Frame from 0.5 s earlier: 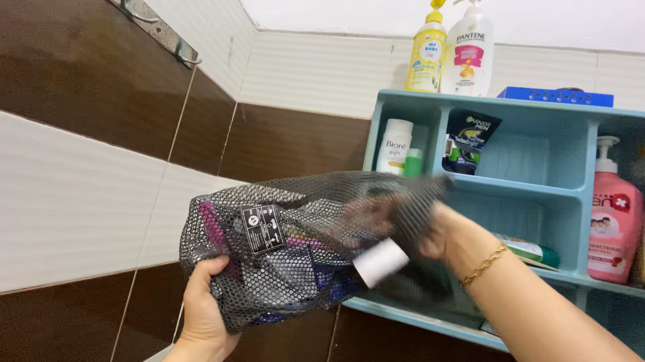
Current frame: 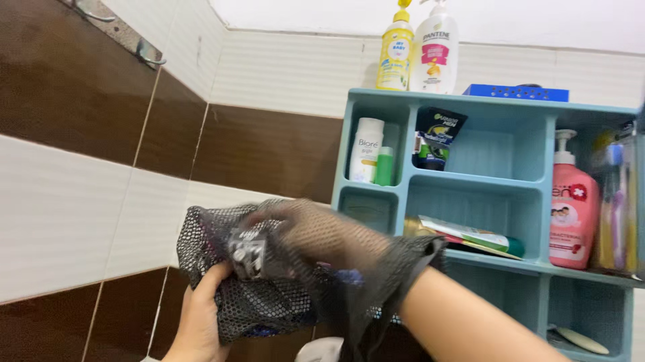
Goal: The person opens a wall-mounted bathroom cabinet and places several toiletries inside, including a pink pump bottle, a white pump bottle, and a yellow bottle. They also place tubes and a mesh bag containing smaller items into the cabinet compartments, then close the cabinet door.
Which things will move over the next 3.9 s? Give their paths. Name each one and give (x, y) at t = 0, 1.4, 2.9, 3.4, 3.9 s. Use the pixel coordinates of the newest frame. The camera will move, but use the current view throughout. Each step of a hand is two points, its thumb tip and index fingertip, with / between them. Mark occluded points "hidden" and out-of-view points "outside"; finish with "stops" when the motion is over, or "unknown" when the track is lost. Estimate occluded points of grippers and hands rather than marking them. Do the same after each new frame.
black mesh bag: (292, 271) (232, 255) (220, 287) (230, 290) (314, 313)
small flat white packet: hidden (330, 208) (362, 179) stops
left hand: (223, 263)/(240, 254) (166, 273)/(176, 263) (168, 284)/(184, 272) (186, 277)/(208, 265) (240, 315)/(253, 298)
right hand: (271, 253)/(246, 233) (340, 192)/(325, 187) (373, 184)/(366, 176) (367, 335)/(335, 339) (328, 298)/(340, 293)

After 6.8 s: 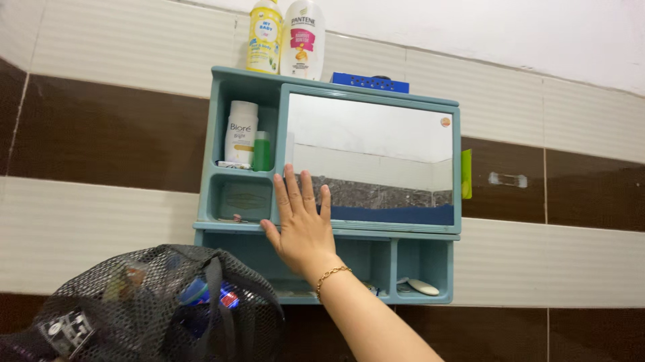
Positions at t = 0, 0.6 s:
right hand: (264, 221)/(279, 175) (314, 247)/(302, 241)

